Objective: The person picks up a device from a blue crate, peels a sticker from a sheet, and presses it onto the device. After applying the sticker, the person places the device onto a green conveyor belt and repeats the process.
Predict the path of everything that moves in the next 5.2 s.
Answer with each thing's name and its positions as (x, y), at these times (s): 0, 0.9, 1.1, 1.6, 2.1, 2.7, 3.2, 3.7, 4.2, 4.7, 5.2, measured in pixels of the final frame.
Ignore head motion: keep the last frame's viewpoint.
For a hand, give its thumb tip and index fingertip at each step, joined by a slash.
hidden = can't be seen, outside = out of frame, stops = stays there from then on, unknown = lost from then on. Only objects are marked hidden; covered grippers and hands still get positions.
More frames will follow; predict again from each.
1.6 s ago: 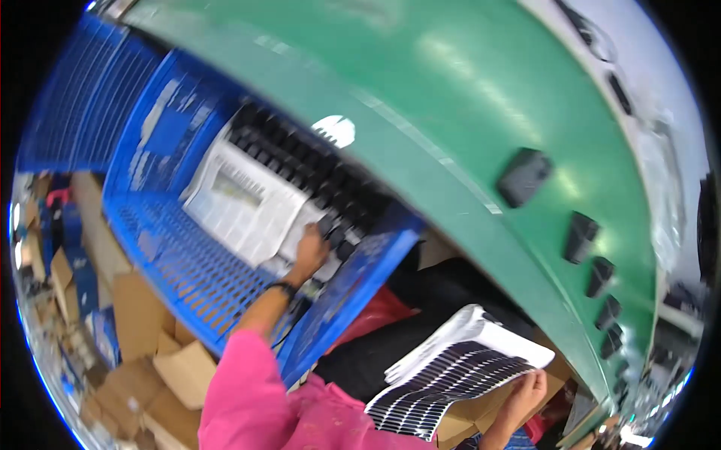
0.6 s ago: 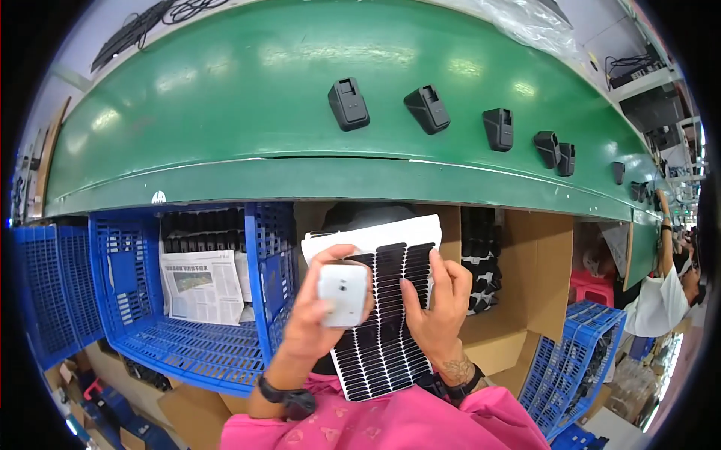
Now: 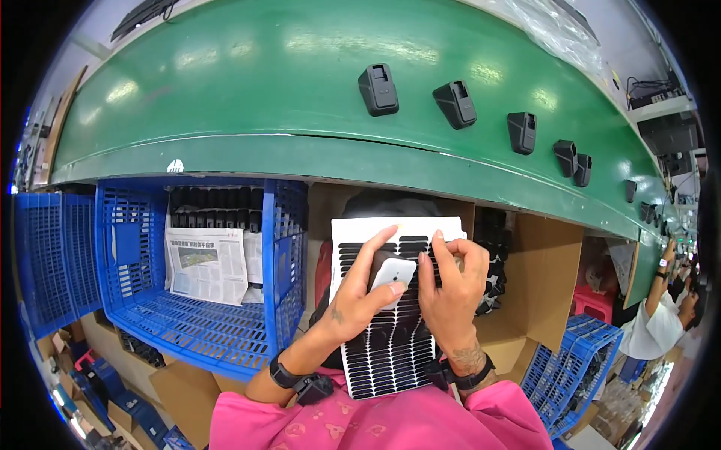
black device with white base: (393, 278) (403, 272) (417, 301) (433, 309) (435, 308) (434, 308) (430, 310) (429, 310) (398, 311) (391, 344) (372, 274)
black strip sticker: hidden hidden (418, 299) (416, 311) (417, 310) (415, 311) (412, 313) (412, 314) (382, 300) (365, 308) (348, 315)
left hand: (398, 286)/(391, 230) (402, 282)/(396, 249) (409, 308)/(409, 266) (416, 328)/(417, 280) (417, 326)/(415, 278) (416, 327)/(412, 281) (418, 328)/(409, 283) (416, 329)/(407, 283) (390, 319)/(387, 276) (392, 365)/(387, 315) (284, 285)/(348, 251)
right hand: (429, 257)/(438, 234) (453, 264)/(456, 265) (440, 297)/(445, 296) (438, 308)/(446, 309) (439, 307)/(446, 306) (437, 306)/(443, 305) (434, 307)/(443, 305) (430, 306)/(443, 307) (444, 298)/(445, 306) (399, 353)/(407, 334) (404, 267)/(409, 253)

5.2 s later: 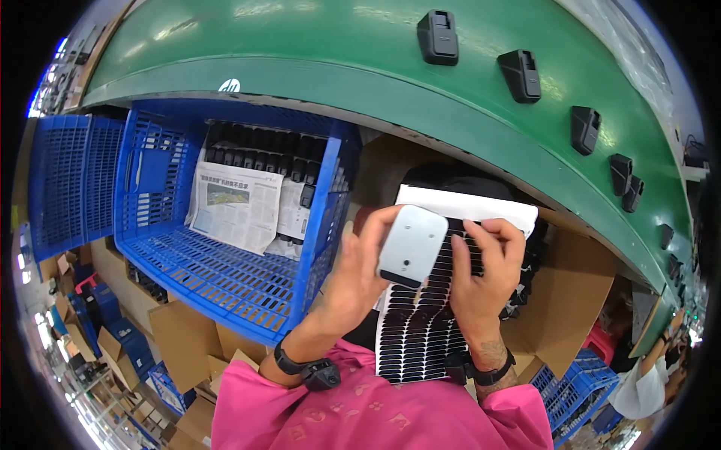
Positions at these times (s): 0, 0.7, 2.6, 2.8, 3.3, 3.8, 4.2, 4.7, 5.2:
black device with white base: (412, 246) (453, 289) (466, 290) (466, 291) (463, 286) (456, 282) (433, 271) (276, 194) (292, 193)
black strip sticker: hidden (479, 294) (483, 291) (482, 291) (478, 286) (469, 271) (443, 254) hidden hidden
left hand: (339, 226)/(409, 209) (458, 309)/(463, 254) (478, 307)/(473, 263) (479, 306)/(473, 265) (476, 303)/(470, 263) (466, 292)/(463, 259) (416, 260)/(435, 239) (292, 200)/(275, 194) (302, 202)/(290, 192)
right hand: (460, 241)/(470, 226) (499, 299)/(500, 296) (504, 296)/(505, 294) (505, 295)/(506, 293) (498, 288)/(501, 287) (502, 273)/(501, 269) (471, 256)/(460, 246) (580, 239)/(575, 237) (560, 259)/(557, 262)

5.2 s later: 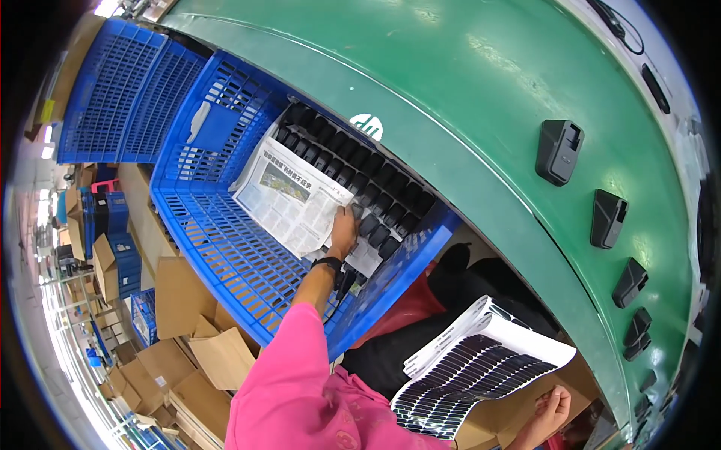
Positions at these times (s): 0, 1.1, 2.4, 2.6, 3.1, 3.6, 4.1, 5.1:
black device with white base: (355, 210) hidden (375, 241) stops
black device with white base: (559, 151) (529, 104) (495, 399) (496, 399) (497, 401) (498, 400) (495, 401) (434, 364)
white sheet of black stickers: (479, 367) (458, 360) (483, 391) (483, 391) (483, 391) (483, 391) (483, 391) (477, 391)
black strip sticker: hidden hidden (512, 414) (510, 414) (509, 413) (508, 412) (507, 412) (448, 388)
left hand: (360, 222)/(353, 207) (545, 132)/(523, 79) (495, 420)/(522, 387) (496, 421)/(522, 387) (491, 427)/(523, 386) (490, 427)/(521, 386) (487, 427)/(520, 387) (446, 388)/(460, 344)
right hand: (561, 389)/(557, 389) (515, 357)/(547, 348) (531, 422)/(526, 423) (528, 422)/(524, 422) (526, 422)/(524, 420) (527, 422)/(522, 420) (521, 421)/(525, 416) (500, 387)/(513, 379)

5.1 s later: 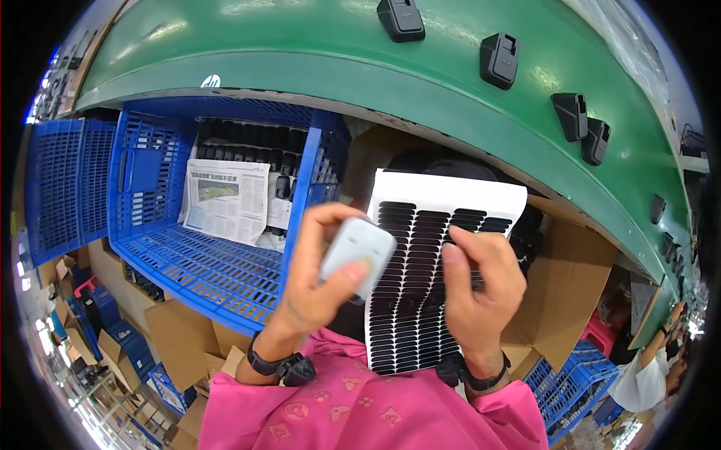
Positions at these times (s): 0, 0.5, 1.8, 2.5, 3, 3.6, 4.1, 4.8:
black device with white base: (358, 256) (355, 239) (427, 272) (442, 272) (442, 272) (446, 274) (255, 177) (274, 186)
white sheet of black stickers: (426, 270) (421, 268) (433, 273) (433, 273) (433, 273) (433, 273) (433, 273) (474, 289)
black strip sticker: (370, 267) (328, 263) hidden hidden hidden hidden hidden hidden
black strip sticker: hidden hidden (438, 280) (450, 272) (454, 271) (455, 260) hidden hidden
left hand: (371, 270)/(365, 218) (355, 234)/(388, 210) (424, 294)/(426, 240) (441, 292)/(440, 241) (448, 294)/(445, 245) (451, 282)/(452, 252) (267, 175)/(259, 181) (277, 195)/(271, 187)
right hand: (447, 252)/(454, 235) (411, 227)/(423, 199) (466, 287)/(465, 281) (479, 278)/(478, 273) (481, 274)/(483, 269) (490, 260)/(492, 248) (568, 239)/(562, 239) (516, 302)/(514, 307)

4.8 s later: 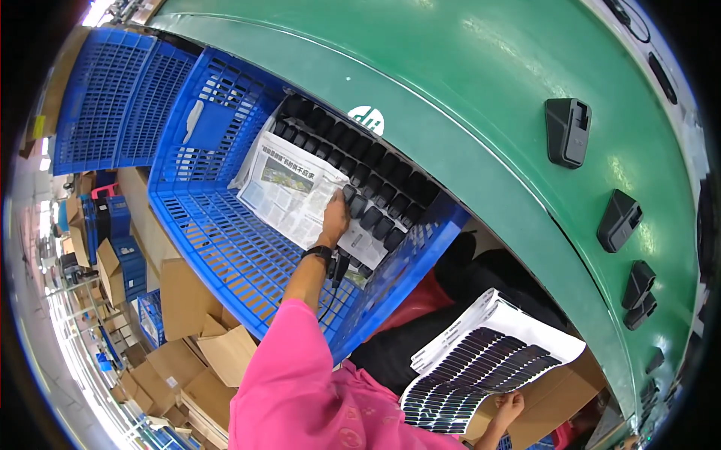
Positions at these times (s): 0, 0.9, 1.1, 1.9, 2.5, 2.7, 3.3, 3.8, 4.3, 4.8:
black device with white base: (567, 132) (572, 132) (510, 363) (490, 363) (503, 395) (504, 394) (503, 390) (490, 387) (460, 377) (473, 370)
white sheet of black stickers: (487, 365) (473, 364) (474, 369) (477, 364) (477, 364) (477, 364) (477, 364) (477, 364) (473, 369) (472, 372)
black strip sticker: hidden hidden hidden (521, 389) (507, 411) (508, 408) (508, 402) (496, 399) (446, 404) (457, 398)
left hand: (348, 205)/(344, 194) (576, 191)/(580, 126) (494, 383)/(545, 334) (490, 386)/(513, 346) (497, 417)/(522, 381) (498, 417)/(523, 380) (499, 412)/(522, 376) (494, 414)/(513, 371) (451, 381)/(487, 349) (459, 372)/(495, 340)
right hand: (514, 390)/(511, 394) (524, 376)/(547, 370) (520, 356)/(550, 346) (534, 399)/(532, 402) (521, 417)/(524, 417) (523, 415)/(526, 415) (522, 404)/(528, 405) (484, 406)/(492, 396) (508, 357)/(531, 347) (506, 354)/(519, 355)

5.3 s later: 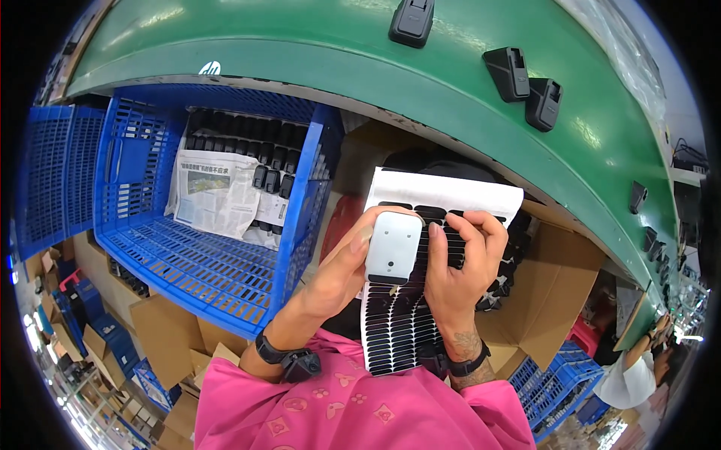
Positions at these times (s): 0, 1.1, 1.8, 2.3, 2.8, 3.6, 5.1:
black device with white base: (393, 247) (435, 267) (444, 269) (444, 272) (412, 256) (245, 172) (251, 176)
black strip sticker: hidden (449, 263) (455, 263) (452, 264) (423, 243) hidden hidden
left hand: (364, 233)/(410, 214) (438, 291)/(439, 235) (446, 293)/(446, 237) (445, 296)/(447, 242) (417, 283)/(430, 233) (254, 176)/(245, 172) (247, 184)/(236, 178)
right hand: (439, 229)/(454, 219) (474, 273)/(476, 270) (475, 275)/(483, 270) (472, 268)/(481, 265) (467, 241)/(466, 245) (589, 228)/(575, 226) (591, 232)/(579, 231)

